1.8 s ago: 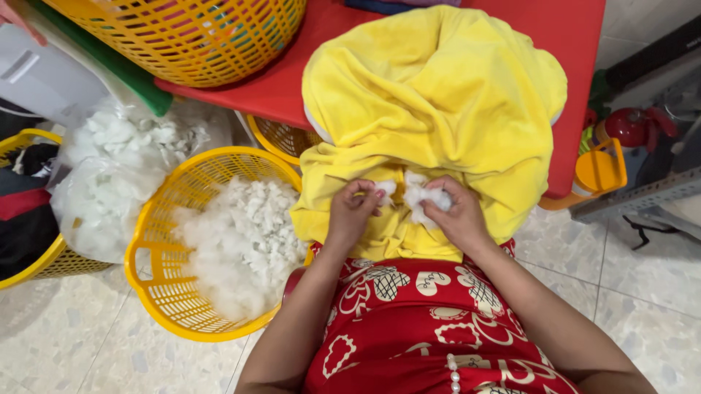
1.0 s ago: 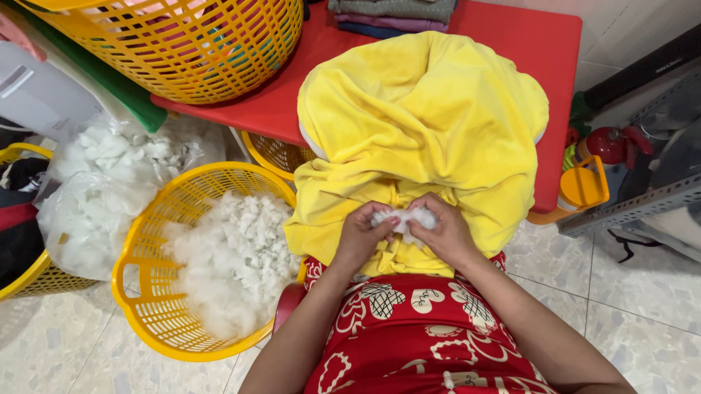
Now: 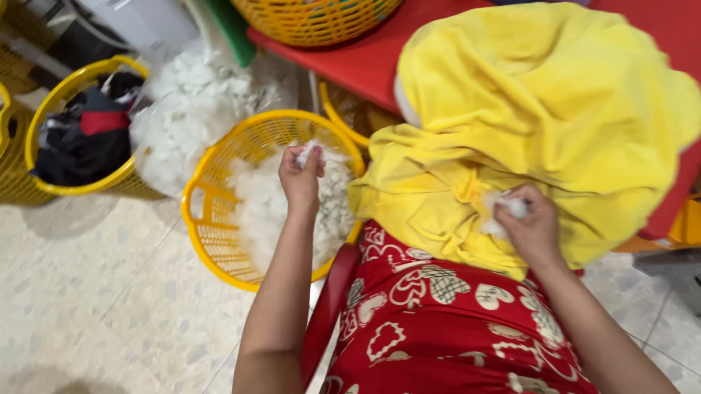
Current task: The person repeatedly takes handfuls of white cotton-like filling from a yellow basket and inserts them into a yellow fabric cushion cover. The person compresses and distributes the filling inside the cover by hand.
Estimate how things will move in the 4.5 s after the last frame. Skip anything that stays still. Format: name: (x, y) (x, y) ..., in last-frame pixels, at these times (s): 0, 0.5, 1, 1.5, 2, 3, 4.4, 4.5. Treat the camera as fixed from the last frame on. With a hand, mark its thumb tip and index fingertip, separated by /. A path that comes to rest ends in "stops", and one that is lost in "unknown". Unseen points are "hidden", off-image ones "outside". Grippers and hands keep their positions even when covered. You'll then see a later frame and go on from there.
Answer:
handful of white filling: (504, 210) (505, 201) (495, 191) (482, 198) (493, 191) (503, 194) (511, 192) (511, 189)
left hand: (317, 149)/(309, 152) (297, 179)/(273, 172) (490, 207)/(484, 190) (456, 199)/(450, 199) (465, 199)/(469, 184) (441, 192)/(444, 181) (334, 173)/(330, 165) (310, 167)/(306, 160)
right hand: (496, 210)/(507, 205) (498, 197)/(510, 190) (500, 196)/(505, 172) (487, 199)/(498, 195) (503, 187)/(515, 180) (498, 198)/(510, 189) stops

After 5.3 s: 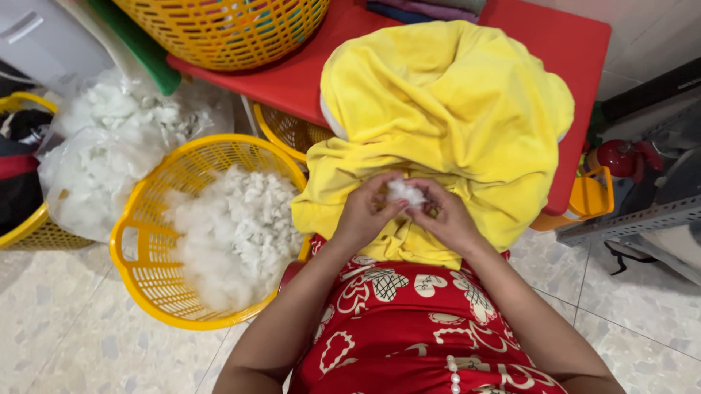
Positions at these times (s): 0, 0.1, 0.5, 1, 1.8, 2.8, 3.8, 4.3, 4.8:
handful of white filling: (406, 194) (407, 198) (403, 210) (403, 202) (408, 205) (443, 189) (410, 202) (416, 200) (417, 203)
left hand: (403, 204)/(399, 176) (403, 200)/(401, 187) (390, 212)/(390, 202) (402, 222)/(392, 185) (391, 215)/(392, 198) (367, 203)/(363, 197) (399, 212)/(391, 197) (385, 208)/(381, 202) (405, 215)/(399, 192)
right hand: (409, 213)/(411, 186) (411, 211)/(413, 178) (412, 216)/(408, 177) (415, 208)/(409, 189) (420, 208)/(414, 182) (439, 189)/(442, 187) (421, 199)/(417, 187) (428, 199)/(430, 197) (422, 201)/(422, 194)

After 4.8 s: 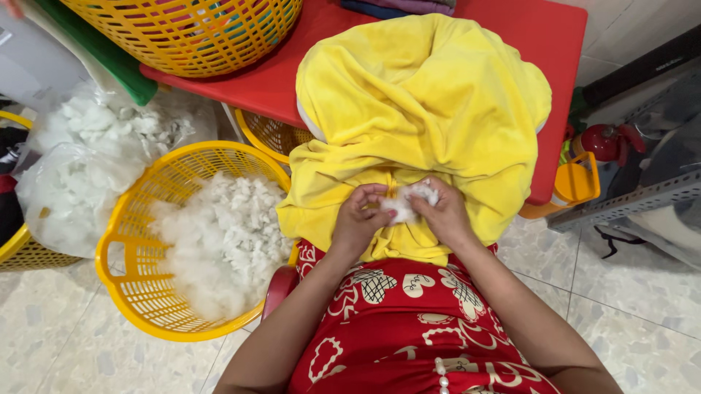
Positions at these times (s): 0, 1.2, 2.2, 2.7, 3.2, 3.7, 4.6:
handful of white filling: (405, 201) (409, 195) (212, 236) hidden hidden hidden hidden
left hand: (394, 214)/(387, 191) (387, 196)/(394, 182) (203, 223)/(215, 211) (227, 240)/(219, 239) (343, 223)/(353, 216) (390, 215)/(390, 197) (361, 215)/(351, 220)
right hand: (411, 199)/(410, 192) (418, 192)/(415, 175) (215, 238)/(181, 219) (226, 199)/(220, 188) (374, 220)/(381, 203) (405, 204)/(403, 201) (406, 172)/(406, 168)

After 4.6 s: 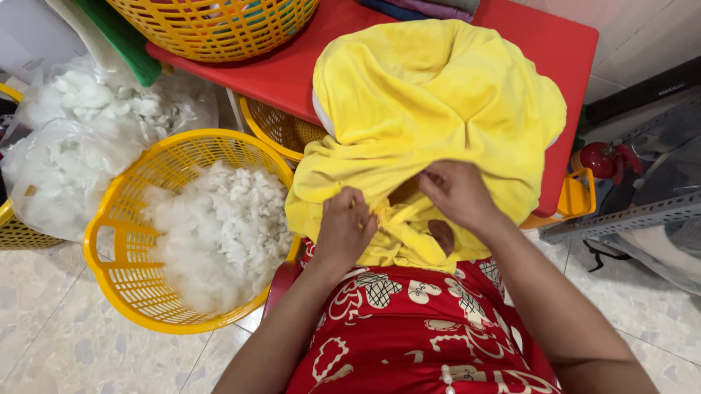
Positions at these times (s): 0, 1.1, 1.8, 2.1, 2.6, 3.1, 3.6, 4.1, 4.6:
small wad of white filling: hidden hidden hidden hidden (405, 177) (393, 199) (398, 197) (384, 208) (393, 212)
left hand: (373, 219)/(363, 223) (410, 143)/(415, 132) (391, 135)/(393, 112) (393, 135)/(395, 113) (389, 195)/(382, 175) (389, 203)/(390, 196) (348, 188)/(345, 175) (393, 208)/(392, 196) (388, 204)/(386, 189)
right hand: (421, 180)/(420, 176) (470, 139)/(485, 112) (429, 115)/(437, 107) (419, 108)/(430, 102) (414, 200)/(415, 192) (393, 214)/(399, 203) (399, 200)/(393, 207) (388, 218)/(393, 203) (384, 225)/(395, 172)

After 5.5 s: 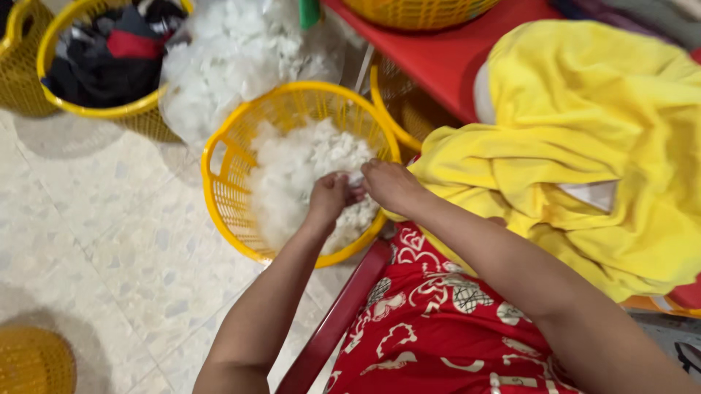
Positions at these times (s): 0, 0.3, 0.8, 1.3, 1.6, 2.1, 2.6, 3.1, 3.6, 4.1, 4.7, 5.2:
yellow fabric cushion cover: (575, 162) (575, 162) (575, 162) (575, 162) (555, 172) (562, 170) (559, 172) (565, 171) (551, 148) (553, 229) (549, 214) (552, 222)
small wad of white filling: (355, 180) (316, 209) hidden hidden hidden hidden hidden hidden hidden hidden hidden hidden
clump of white filling: hidden hidden hidden hidden hidden hidden hidden (678, 106) (645, 72) (588, 199) (588, 187) (574, 216)
left hand: (343, 177)/(353, 182) (307, 202)/(315, 202) (356, 219)/(350, 196) (467, 189)/(477, 172) (575, 199)/(570, 167) (582, 102)/(602, 51) (561, 192)/(611, 105) (625, 130)/(667, 58) (592, 66)/(616, 34) (528, 214)/(563, 172) (543, 191)/(586, 146) (525, 224)/(563, 174)
right hand: (366, 181)/(367, 177) (362, 189)/(361, 190) (359, 175)/(354, 161) (555, 202)/(543, 194) (627, 207)/(640, 175) (637, 155)/(636, 136) (665, 152)/outside (679, 151)/outside (649, 109)/(679, 60) (596, 239)/(590, 192) (571, 218)/(617, 166) (594, 245)/(607, 201)

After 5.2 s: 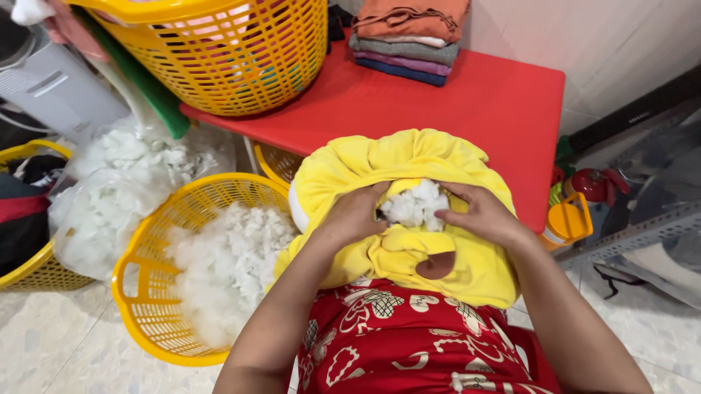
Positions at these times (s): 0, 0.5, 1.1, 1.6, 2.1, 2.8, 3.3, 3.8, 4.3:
clump of white filling: (416, 206) (411, 214) (411, 187) (404, 212) (415, 205) (409, 217) (385, 201) (374, 201) (385, 203)
left hand: (386, 228)/(390, 181) (396, 221)/(392, 201) (387, 180)/(390, 178) (384, 213)/(388, 208) (359, 198)/(361, 194) (414, 221)/(409, 209) (375, 199)/(367, 197) (358, 196)/(353, 195) (381, 205)/(373, 203)
right hand: (436, 220)/(432, 185) (411, 235)/(412, 192) (417, 183)/(417, 171) (410, 237)/(407, 190) (418, 214)/(415, 201) (407, 237)/(402, 192) (415, 213)/(414, 209) (408, 235)/(412, 199) (398, 203)/(399, 192)

